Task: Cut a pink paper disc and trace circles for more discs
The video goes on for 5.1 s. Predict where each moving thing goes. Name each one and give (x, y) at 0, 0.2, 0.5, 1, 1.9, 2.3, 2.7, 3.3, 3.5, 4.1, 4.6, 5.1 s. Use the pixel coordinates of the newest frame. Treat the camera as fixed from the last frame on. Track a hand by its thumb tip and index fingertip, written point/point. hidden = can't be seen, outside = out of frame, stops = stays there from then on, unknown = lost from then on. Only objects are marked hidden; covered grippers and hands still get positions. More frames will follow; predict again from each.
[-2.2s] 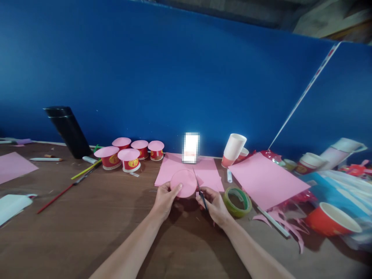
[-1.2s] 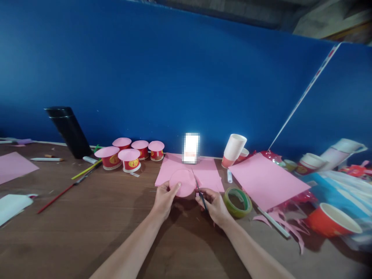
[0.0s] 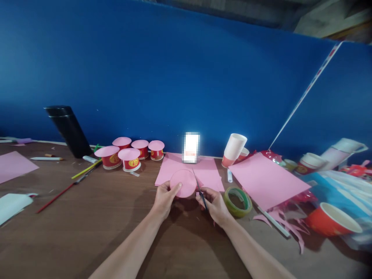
pink paper disc: (183, 183) (182, 183) (182, 182) (183, 182) (182, 182) (181, 182) (181, 182) (179, 182) (180, 182) (179, 181) (177, 179) (176, 177)
left hand: (182, 183)/(181, 184) (181, 183)/(181, 183) (180, 182)/(180, 183) (181, 183)/(180, 187) (180, 183)/(179, 185) (180, 183)/(179, 183) (178, 181)/(178, 182) (178, 182)/(177, 182) (178, 182)/(177, 181) (178, 182)/(177, 182) (179, 182)/(175, 175) (182, 183)/(175, 176)

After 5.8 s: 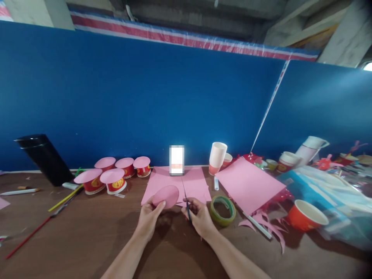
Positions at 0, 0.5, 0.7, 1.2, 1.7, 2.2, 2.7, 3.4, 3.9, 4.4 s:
pink paper disc: (166, 197) (173, 214) (174, 216) (178, 208) (178, 206) (177, 205) (170, 200) stops
black-handled scissors: (187, 201) (192, 197) (191, 198) (194, 199) (194, 199) (193, 200) (185, 205) stops
left hand: (166, 201)/(165, 196) (171, 206)/(169, 194) (172, 207)/(170, 195) (177, 212)/(177, 199) (180, 211)/(178, 211) (178, 210)/(176, 212) (171, 204)/(172, 201) (172, 203)/(171, 203) stops
right hand: (181, 209)/(182, 201) (184, 206)/(188, 195) (183, 208)/(187, 195) (185, 208)/(189, 194) (185, 207)/(190, 194) (185, 207)/(189, 195) (181, 213)/(180, 202) stops

